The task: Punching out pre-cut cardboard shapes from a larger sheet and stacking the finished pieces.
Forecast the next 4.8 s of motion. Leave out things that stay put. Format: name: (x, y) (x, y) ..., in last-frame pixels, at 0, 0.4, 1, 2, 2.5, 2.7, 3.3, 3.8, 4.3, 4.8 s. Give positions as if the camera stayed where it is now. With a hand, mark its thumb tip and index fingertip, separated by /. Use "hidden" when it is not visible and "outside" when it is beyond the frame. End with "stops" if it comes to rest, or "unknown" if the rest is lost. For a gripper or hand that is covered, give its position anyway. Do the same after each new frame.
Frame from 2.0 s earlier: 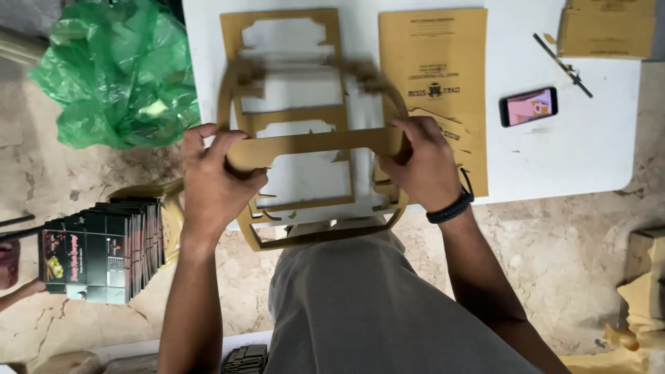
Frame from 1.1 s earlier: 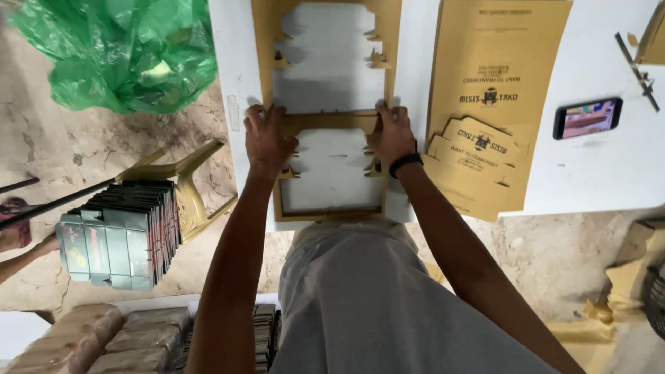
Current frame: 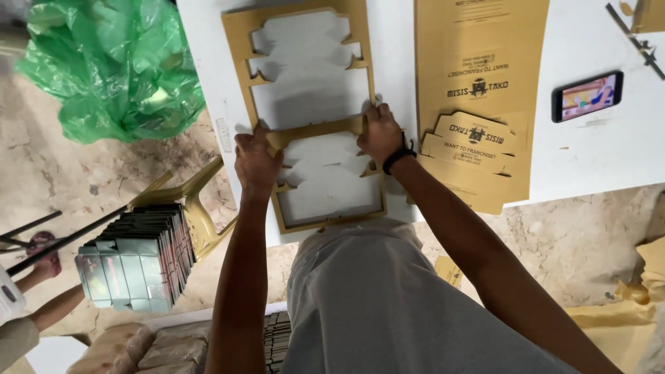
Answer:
bunch of die-cut cardboard box blanks: (468, 159) (468, 159) (466, 164) (500, 172) (483, 190) (516, 173) (624, 207) outside outside outside
left hand: (279, 156)/(265, 133) (280, 155)/(268, 133) (351, 176)/(335, 148) (479, 206)/(466, 197) (434, 205)/(426, 203) (516, 215)/(498, 209) (631, 219)/(640, 217) outside (476, 182)/(457, 173) (448, 214)/(438, 207)
right hand: (363, 137)/(368, 115) (364, 137)/(368, 115) (452, 169)/(471, 152) (544, 198)/(548, 183) (544, 172)/(548, 160) (552, 180)/(551, 175) (645, 202)/outside outside outside outside

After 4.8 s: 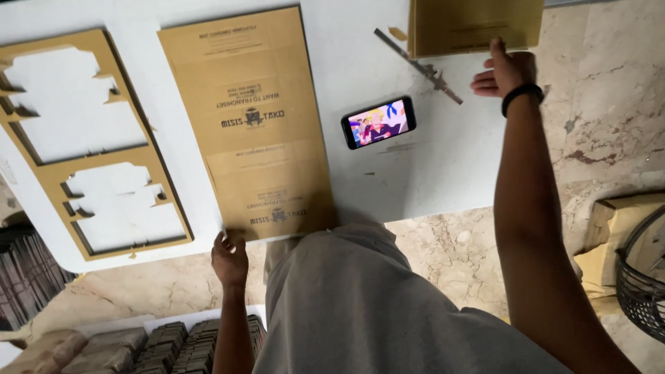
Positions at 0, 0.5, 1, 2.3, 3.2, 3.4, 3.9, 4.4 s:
large printed pre-cut cardboard sheets: (255, 132) (255, 132) (255, 134) (250, 147) (244, 104) (244, 101) (244, 137) (250, 142)
left hand: (239, 241)/(235, 233) (235, 233)/(227, 228) (221, 239)/(223, 235) (175, 220)/(187, 212) (191, 116)/(189, 124) (189, 115)/(190, 124) (169, 176)/(172, 165) (209, 223)/(210, 200)
right hand: (491, 38)/(481, 64) (355, 200)/(359, 200) (317, 220)/(336, 206) (323, 184)/(317, 170) (289, 89)/(310, 95) (289, 86)/(309, 92) (325, 148)/(325, 144) (323, 197)/(325, 170)

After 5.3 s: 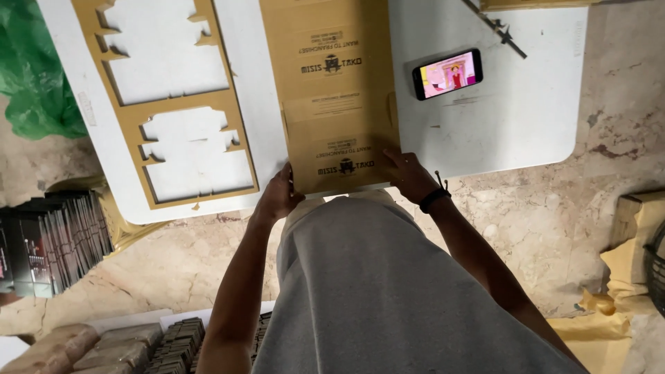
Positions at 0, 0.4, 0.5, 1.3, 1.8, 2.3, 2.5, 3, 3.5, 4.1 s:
left hand: (309, 199)/(292, 160) (309, 198)/(290, 161) (304, 182)/(290, 163) (297, 151)/(293, 157) (296, 139)/(293, 156) (301, 145)/(295, 163) stops
right hand: (390, 185)/(382, 154) (393, 183)/(388, 148) (396, 182)/(389, 147) (289, 133)/(302, 142) (298, 146)/(311, 157) (296, 150)/(311, 158) (294, 149)/(312, 158) (299, 147)/(312, 155) (306, 146)/(311, 153) (306, 145)/(313, 153)

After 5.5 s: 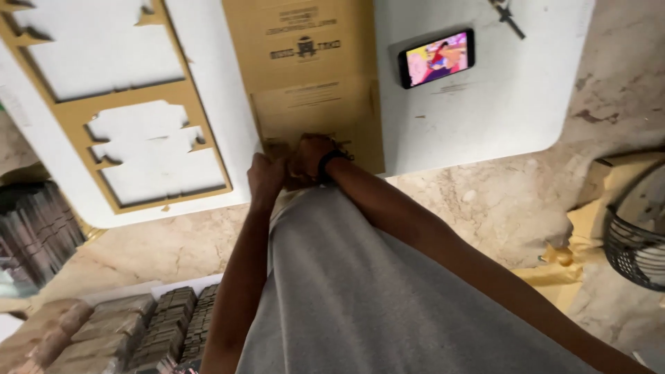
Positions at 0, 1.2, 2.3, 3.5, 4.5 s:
left hand: (287, 160)/(275, 164) (281, 157)/(276, 166) (275, 143)/(272, 158) (276, 147)/(274, 152) (287, 138)/(277, 153)
right hand: (297, 171)/(305, 174) (291, 156)/(297, 164) (287, 151)/(296, 163) (288, 136)/(291, 149) (293, 142)/(296, 152)

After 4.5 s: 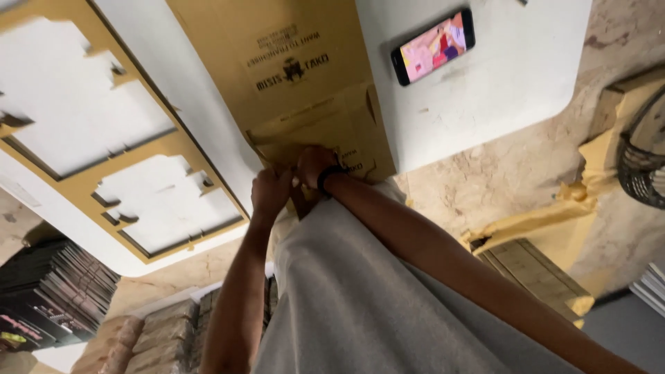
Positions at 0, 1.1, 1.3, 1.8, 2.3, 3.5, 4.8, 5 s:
large printed pre-cut cardboard sheets: (299, 93) (300, 93) (299, 92) (308, 101) (317, 110) (306, 95) stops
left hand: (294, 171)/(287, 184) (289, 171)/(275, 174) (278, 170)/(272, 175) (308, 196)/(279, 192) (308, 208)/(279, 197) (382, 149)/(331, 105) (373, 140)/(332, 104) (378, 144)/(331, 104)
right hand: (300, 171)/(306, 181) (299, 171)/(304, 184) (299, 170)/(304, 180) (322, 186)/(335, 192) (390, 155)/(383, 154) (385, 144)/(386, 142) (375, 135)/(386, 145) (370, 140)/(382, 152)

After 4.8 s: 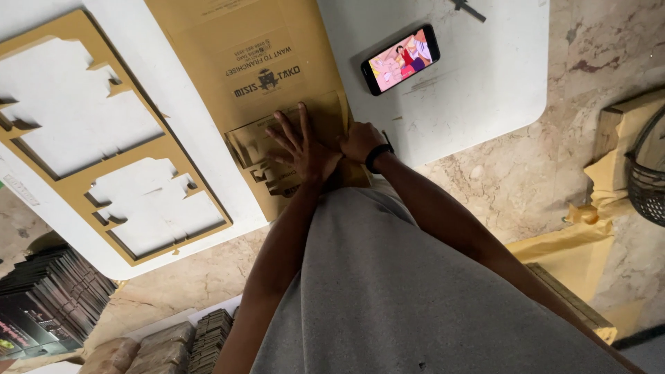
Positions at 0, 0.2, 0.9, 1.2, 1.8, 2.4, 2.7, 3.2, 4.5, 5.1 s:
left hand: (342, 139)/(298, 103) (347, 143)/(298, 104) (340, 150)/(302, 111) (346, 168)/(317, 125) (335, 165)/(315, 124) (342, 171)/(318, 123) (345, 174)/(330, 129) (347, 173)/(332, 129) (321, 208)/(319, 192) (307, 205)/(308, 199)
right hand: (344, 134)/(354, 143) (341, 140)/(353, 151) (353, 159)/(359, 153) (360, 163)/(364, 164) (341, 158)/(349, 151) (342, 159)/(342, 161) (342, 142)/(362, 134) (351, 125)/(347, 142) (345, 170)/(348, 154) (345, 171)/(350, 157)

